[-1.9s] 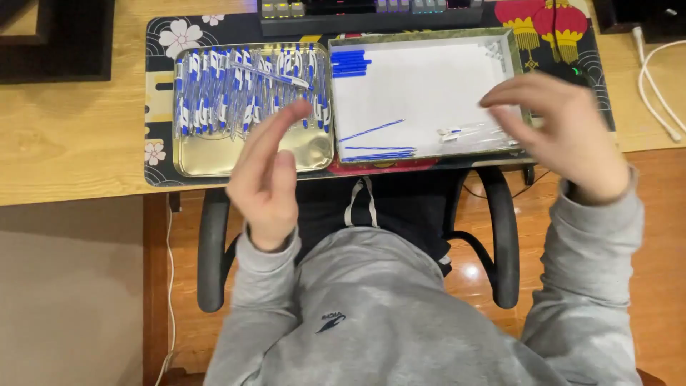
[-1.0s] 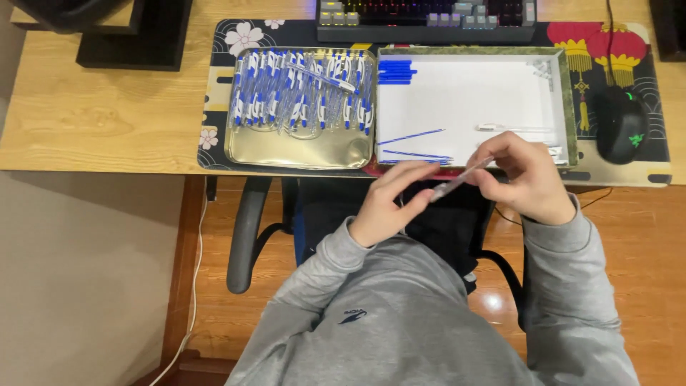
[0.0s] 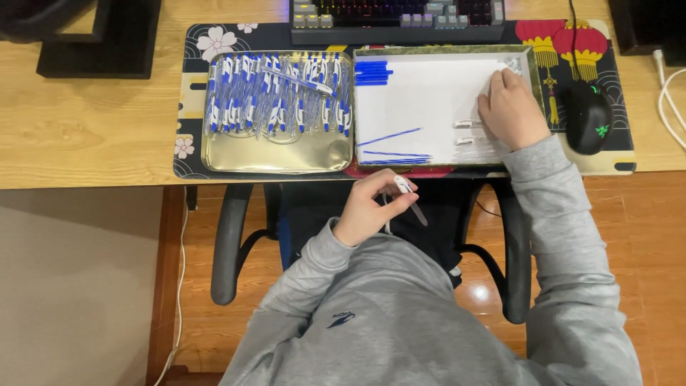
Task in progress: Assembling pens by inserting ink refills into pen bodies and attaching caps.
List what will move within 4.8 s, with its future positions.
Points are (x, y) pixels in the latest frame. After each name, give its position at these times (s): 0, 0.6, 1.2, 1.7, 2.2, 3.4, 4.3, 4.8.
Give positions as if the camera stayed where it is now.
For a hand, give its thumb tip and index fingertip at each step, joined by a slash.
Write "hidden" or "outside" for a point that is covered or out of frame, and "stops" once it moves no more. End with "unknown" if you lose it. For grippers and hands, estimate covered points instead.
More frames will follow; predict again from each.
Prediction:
clear pen barrel with white clip: (411, 200) (412, 203) (417, 197) (419, 195) (419, 195) (395, 185) (389, 173) (390, 174)
left hand: (414, 196)/(410, 193) (419, 199)/(414, 197) (424, 205)/(426, 197) (425, 202)/(427, 196) (424, 203)/(427, 195) (411, 184)/(416, 170) (400, 173)/(403, 161) (402, 176)/(406, 164)
right hand: (482, 94)/(493, 85) (505, 78)/(504, 70) (521, 78)/(513, 82) (508, 78)/(509, 76) (513, 77)/(509, 84) (421, 178)/(413, 171) (404, 155)/(407, 145) (407, 153)/(411, 150)

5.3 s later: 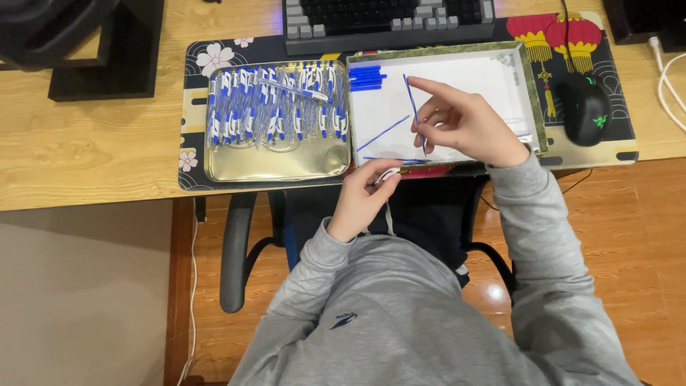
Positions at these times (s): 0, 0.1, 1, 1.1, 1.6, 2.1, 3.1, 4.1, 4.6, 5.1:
thin blue ink refill: (415, 115) (419, 120) (411, 153) (398, 157) hidden hidden hidden hidden hidden hidden
blue pen plunger cap: hidden hidden hidden hidden (361, 85) (371, 96) (413, 173) (406, 175) (398, 176) (381, 164)
left hand: (397, 175)/(400, 162) (398, 176)/(402, 163) (391, 171)/(391, 159) (391, 171)/(391, 160) (393, 174)/(397, 169) (391, 174)/(391, 173) (402, 183)/(403, 172) (402, 183)/(404, 172) (402, 181)/(402, 169) (381, 169)/(388, 168)
right hand: (419, 134)/(408, 80) (420, 144)/(415, 77) (419, 148)/(407, 129) (411, 103)/(393, 103) (377, 87)/(371, 89) (386, 96)/(388, 95) (415, 175)/(408, 170) (415, 172)/(416, 162) (402, 178)/(402, 172) (413, 166)/(402, 164)

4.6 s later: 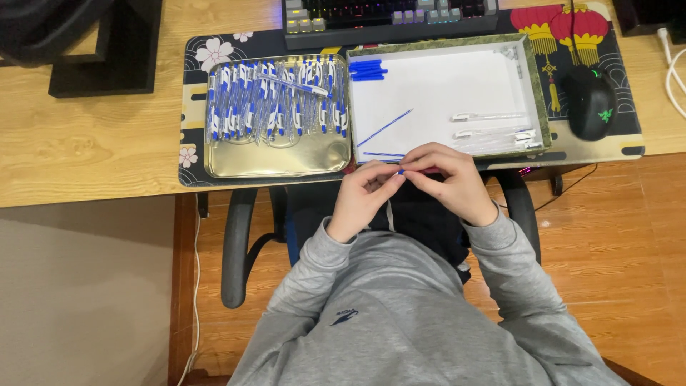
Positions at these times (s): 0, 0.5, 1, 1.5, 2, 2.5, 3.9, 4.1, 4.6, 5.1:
clear pen barrel with white clip: (383, 182) (382, 178) (365, 191) (346, 171) (289, 88) (264, 55) hidden hidden hidden hidden
blue pen plunger cap: (400, 172) (382, 160) (359, 159) (329, 135) (311, 76) hidden hidden hidden hidden hidden
assembled blue and white pen: (293, 84) (293, 84) (293, 84) (293, 84) (293, 84) (279, 59) (288, 88) stops
clear pen barrel with white clip: (488, 116) (488, 116) (488, 116) (488, 116) (488, 116) (488, 116) (488, 116) (488, 116) (477, 109) (470, 107)
left hand: (403, 177)/(403, 165) (383, 165)/(390, 164) (352, 150)/(360, 181) (338, 149)/(358, 136) (294, 94)/(293, 80) (282, 67)/(275, 73) (265, 92)/(277, 83) (279, 95)/(287, 80) (409, 155)/(394, 117) (397, 173)/(399, 154)
right hand: (404, 173)/(403, 168) (414, 162)/(403, 159) (413, 163)/(402, 164) (413, 162)/(402, 163) (427, 148)/(416, 153) (432, 148)/(422, 151) (456, 129)/(447, 133) (490, 117)/(494, 115) (485, 124)/(483, 104) (479, 115)/(481, 108)

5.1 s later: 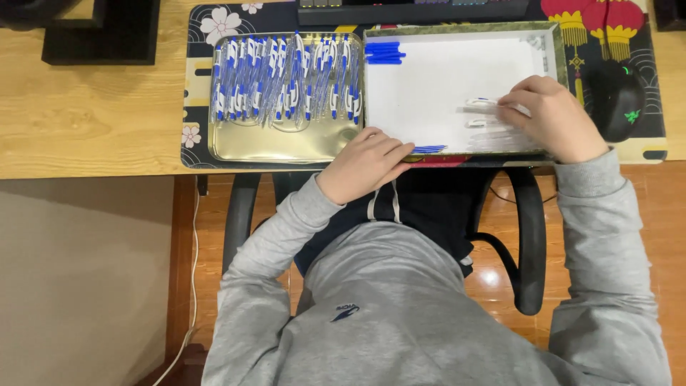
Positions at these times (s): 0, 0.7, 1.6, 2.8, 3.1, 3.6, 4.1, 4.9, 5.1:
clear pen barrel with white clip: (496, 104) (413, 178) (417, 187) (394, 161) (409, 173) (409, 179) (403, 170) (409, 176) (411, 176)
left hand: (410, 168)/(413, 148) (409, 167)/(412, 163) (418, 174)/(418, 182) (405, 169)/(398, 155) (419, 177)/(426, 160) (422, 182)/(430, 166) (416, 174)/(418, 157) (418, 180)/(423, 166) (418, 182)/(423, 168)
right hand: (499, 111)/(502, 102) (462, 138)/(459, 118) (554, 84)/(553, 72) (550, 88)/(557, 93) (459, 165)/(463, 156) (436, 176)/(439, 169) (432, 146)/(429, 137) (401, 151)/(403, 148) (404, 150)/(407, 145)

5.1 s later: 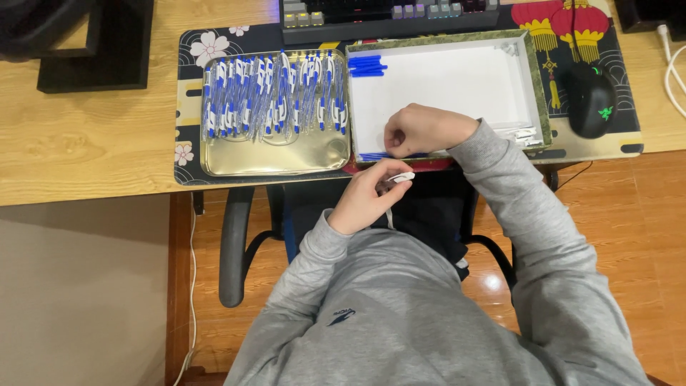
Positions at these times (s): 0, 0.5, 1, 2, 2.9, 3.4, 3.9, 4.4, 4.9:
clear pen barrel with white clip: (398, 179) (397, 179) (392, 180) (370, 176) (375, 177) (376, 179) (378, 179) (377, 177) (384, 186)
thin blue ink refill: (388, 154) (401, 124) (407, 143) (425, 152) hidden hidden hidden hidden hidden
blue pen plunger cap: hidden hidden hidden hidden (366, 74) (381, 95) (398, 119) (421, 168) (420, 175)
left hand: (406, 185)/(409, 171) (406, 186)/(409, 170) (406, 181)/(411, 170) (392, 170)/(392, 161) (394, 172)/(395, 167) (399, 174)/(400, 166) (394, 175)/(398, 163) (391, 170)/(398, 163) (404, 182)/(408, 175)
right hand: (391, 155)/(394, 151) (404, 128)/(393, 116) (403, 152)/(394, 90) (468, 134)/(455, 133) (364, 109)/(361, 79) (372, 104)/(374, 83) (397, 121)/(393, 111) (417, 173)/(413, 165) (416, 180)/(409, 174)

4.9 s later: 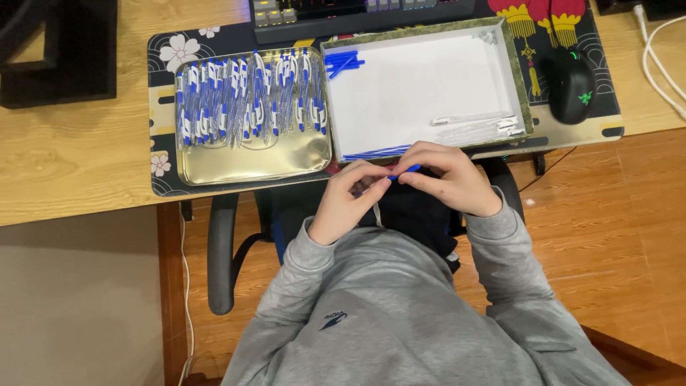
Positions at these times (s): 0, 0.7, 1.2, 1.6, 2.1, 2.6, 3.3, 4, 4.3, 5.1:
clear pen barrel with white clip: (369, 186) (365, 186) (367, 186) (370, 186) (342, 200) (342, 198) (341, 193) (345, 192) (346, 193) (341, 180)
blue pen plunger cap: (404, 173) (395, 169) (386, 177) (391, 177) (329, 171) (324, 167) (321, 162) hidden hidden hidden
black computer mouse: (569, 85) (569, 85) (569, 85) (569, 85) (558, 74) (562, 75) (557, 72) (573, 44) (575, 41) (566, 43)
left hand: (388, 181)/(392, 173) (385, 180)/(385, 170) (388, 182)/(389, 170) (391, 182)/(392, 170) (334, 155)/(334, 178) (330, 154)/(337, 165) (317, 148)/(334, 168) (325, 150)/(335, 163) (329, 155)/(337, 163) (316, 143)/(330, 156)
right hand: (400, 179)/(393, 173) (397, 172)/(401, 159) (389, 182)/(388, 176) (401, 177)/(395, 175) (553, 82)/(571, 53) (555, 85)/(582, 46) (549, 78)/(570, 46) (565, 50)/(581, 22) (565, 46)/(580, 20) (561, 48)/(575, 18)

